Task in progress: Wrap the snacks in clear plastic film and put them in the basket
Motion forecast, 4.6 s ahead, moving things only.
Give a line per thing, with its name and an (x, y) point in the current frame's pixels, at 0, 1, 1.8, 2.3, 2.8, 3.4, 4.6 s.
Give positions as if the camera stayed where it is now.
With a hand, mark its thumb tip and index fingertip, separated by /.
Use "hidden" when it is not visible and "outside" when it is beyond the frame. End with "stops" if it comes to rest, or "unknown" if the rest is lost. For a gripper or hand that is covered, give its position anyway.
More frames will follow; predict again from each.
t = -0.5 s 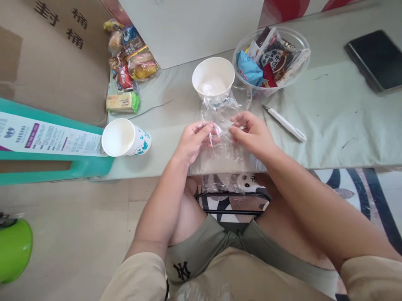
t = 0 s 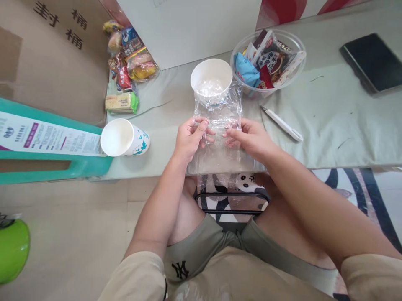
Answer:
clear plastic film sheet: (217, 134) (224, 137) (227, 142) (228, 135) (226, 139) (225, 133) (224, 133)
left hand: (211, 118)/(207, 123) (211, 131)/(211, 123) (209, 134)/(211, 133) (216, 132)/(212, 120) (215, 136)/(212, 126) (211, 138)/(206, 126) (218, 143)/(218, 138)
right hand: (223, 132)/(226, 129) (234, 136)/(230, 129) (248, 110)/(244, 104) (234, 123)/(244, 98) (232, 130)/(235, 127) (235, 129)/(236, 124) (227, 140)/(231, 148)

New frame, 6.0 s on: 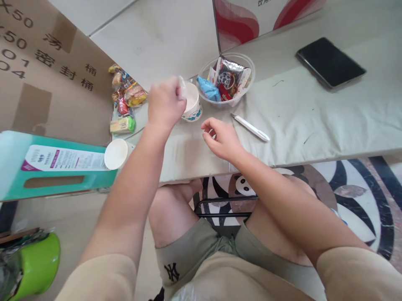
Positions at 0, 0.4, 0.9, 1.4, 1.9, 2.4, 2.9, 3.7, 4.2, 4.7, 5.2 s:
clear plastic film sheet: (182, 88) (187, 98) (181, 102) stops
green-edged wafer snack pack: (122, 125) (122, 125) (123, 126) (134, 130) (153, 136) (195, 138) (191, 138) (194, 128) (190, 132) (175, 130) (203, 142)
clear plastic film sheet: hidden hidden hidden hidden (162, 136) (200, 139) (197, 139) (198, 129) (194, 133) (180, 131) (207, 143)
white utility knife: (251, 128) (251, 128) (251, 128) (251, 128) (251, 128) (237, 125) (218, 135) (203, 142) (200, 148) (208, 138) (229, 125)
small red snack packet: (123, 108) (123, 108) (123, 108) (127, 113) (132, 119) stops
left hand: (183, 103)/(176, 99) (179, 104)/(182, 99) (134, 127)/(121, 121) unknown
right hand: (204, 135)/(201, 132) (200, 132)/(193, 126) (181, 145)/(177, 142) (182, 145)/(178, 144) (195, 144)/(194, 136) (225, 130)/(225, 122) (211, 136)/(217, 135) (200, 130)/(205, 148) (201, 141)/(207, 158) (213, 141)/(220, 154) (237, 129)/(234, 121)

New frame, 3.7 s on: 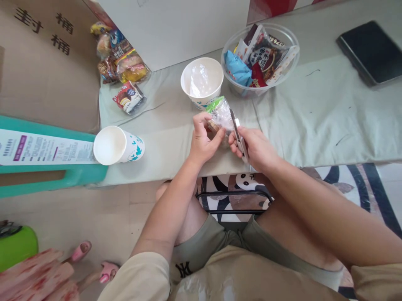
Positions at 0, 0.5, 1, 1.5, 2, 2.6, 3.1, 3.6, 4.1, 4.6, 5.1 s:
green-edged wafer snack pack: (219, 117) (216, 122) (197, 116) (224, 135) (224, 137) (225, 129) (224, 129) (225, 129) (224, 128) (225, 131) (224, 132)
clear plastic film sheet: (221, 118) (219, 123) (200, 119) (226, 136) (224, 135) (225, 128) (223, 129) (225, 120) (225, 134) (221, 144) (222, 146)
white utility knife: (239, 136) (234, 143) (242, 132) (261, 117) (272, 119) stops
left hand: (225, 131)/(211, 118) (219, 130)/(203, 125) (193, 120)/(172, 114) (213, 134)/(205, 125) (206, 130)/(206, 132) (183, 135)/(175, 130) (190, 117)/(186, 125) (169, 113)/(165, 116) (194, 131)/(196, 120) (199, 166)/(200, 162) (201, 143)/(203, 140)
right hand: (231, 120)/(230, 143) (224, 133)/(231, 154) (237, 134)/(244, 151) (262, 122)/(256, 112) (243, 139)/(229, 131) (274, 125)/(269, 125) (249, 139)/(245, 132) (271, 103)/(259, 98) (251, 126)/(241, 111) (248, 154)/(240, 153) (257, 124)/(251, 109)

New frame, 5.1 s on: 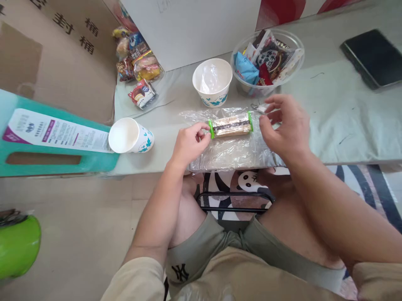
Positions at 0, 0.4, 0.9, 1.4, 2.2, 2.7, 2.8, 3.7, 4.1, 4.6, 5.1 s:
green-edged wafer snack pack: (231, 126) (231, 126) (231, 126) (230, 134) (249, 120) (284, 30) (262, 54) (268, 58) stops
clear plastic film sheet: (227, 140) (227, 139) (229, 139) (229, 149) (230, 144) (230, 143) (230, 143) (229, 144) (231, 140) stops
left hand: (208, 136)/(210, 134) (209, 128)/(215, 114) (220, 139)/(218, 119) (222, 145)/(220, 131) (220, 151)/(219, 122) (221, 151)/(220, 122) (221, 151)/(220, 122) (222, 156)/(225, 124) (205, 151)/(204, 125) (187, 141)/(187, 130) (192, 137)/(189, 139)
right hand: (263, 118)/(257, 104) (244, 149)/(238, 147) (255, 130)/(250, 108) (238, 141)/(228, 127) (251, 128)/(247, 121) (278, 40)/(296, 15) (263, 49)/(280, 12) (241, 144)/(231, 140) (243, 134)/(239, 121) stops

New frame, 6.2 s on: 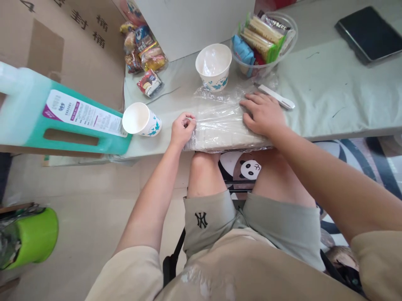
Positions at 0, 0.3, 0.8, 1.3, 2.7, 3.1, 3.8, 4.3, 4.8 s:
clear plastic film sheet: (227, 120) (229, 121) (241, 119) (233, 124) (247, 122) (236, 130) (218, 125) (235, 128) (232, 129)
left hand: (194, 121)/(194, 119) (213, 162)/(209, 143) (202, 130)/(204, 131) (193, 139)/(191, 143) (222, 131)/(221, 120) (201, 119)/(197, 127) (188, 113)/(189, 92) (225, 122)/(228, 120) (225, 126)/(216, 131)
right hand: (245, 113)/(238, 103) (243, 113)/(239, 103) (251, 107)/(242, 92) (264, 150)/(261, 143) (304, 136)/(292, 144) (277, 142)/(276, 146) (220, 133)/(219, 122) (248, 128)/(245, 126) (242, 133)/(244, 124)

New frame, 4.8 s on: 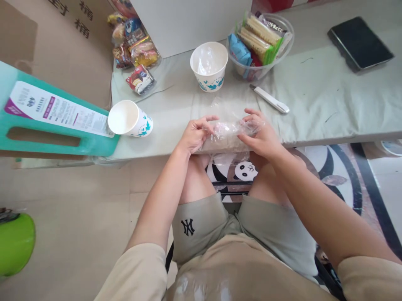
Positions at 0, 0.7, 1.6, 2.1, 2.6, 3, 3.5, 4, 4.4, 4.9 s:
clear plastic film sheet: (227, 131) (242, 136) (237, 144) (233, 153) (237, 163) (244, 172) (241, 174) (233, 172) (232, 147) (208, 108)
left hand: (220, 128)/(211, 133) (216, 125)/(219, 129) (227, 142)/(226, 134) (212, 136)/(217, 145) (227, 159)/(233, 140) (233, 190)/(239, 155) (233, 179)/(234, 152) (231, 179)/(232, 162) (233, 161)/(223, 165) (208, 104)/(191, 101)
right hand: (238, 136)/(239, 127) (259, 123)/(251, 120) (244, 142)/(249, 142) (265, 147)/(257, 151) (242, 164)/(240, 160) (237, 172)/(247, 171) (237, 170)/(243, 173) (240, 169)/(234, 172) (243, 158)/(240, 162) (240, 120)/(245, 111)

